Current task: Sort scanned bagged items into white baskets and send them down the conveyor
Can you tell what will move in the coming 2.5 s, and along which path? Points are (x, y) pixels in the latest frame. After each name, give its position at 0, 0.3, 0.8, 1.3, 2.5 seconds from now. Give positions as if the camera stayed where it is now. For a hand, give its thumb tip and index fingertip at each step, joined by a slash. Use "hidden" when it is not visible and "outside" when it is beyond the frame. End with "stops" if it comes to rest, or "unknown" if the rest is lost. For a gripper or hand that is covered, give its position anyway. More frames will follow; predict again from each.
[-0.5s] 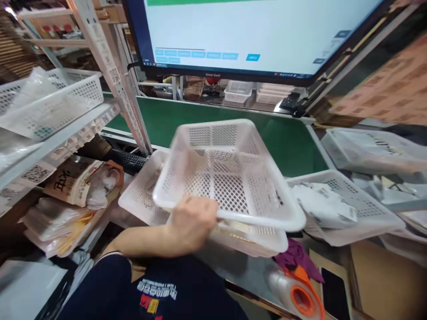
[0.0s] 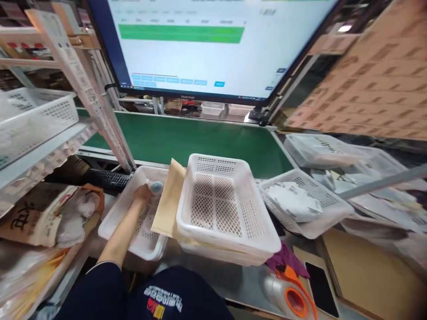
gray barcode scanner: hidden hidden (224, 207) (261, 229) (264, 217)
white barcode label: hidden hidden (196, 182) (213, 201) (213, 201)
small white round tin: hidden hidden hidden (139, 204) (212, 174)
left hand: (151, 188)/(148, 188) (147, 184)/(147, 187) (192, 195)/(203, 194) (143, 210)/(142, 202) (161, 189)/(153, 180)

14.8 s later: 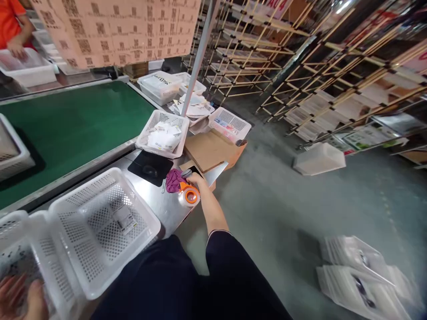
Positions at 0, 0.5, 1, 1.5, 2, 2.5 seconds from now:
gray barcode scanner: (188, 173) (158, 210) (121, 244) (97, 253) (98, 254) (101, 248)
clear round container: hidden hidden outside (78, 237) (86, 237) (86, 237)
right hand: (184, 176)/(188, 178) (163, 222)/(160, 207) (127, 257)/(121, 244) (109, 261)/(97, 242) (112, 259)/(98, 245) (114, 252)/(103, 246)

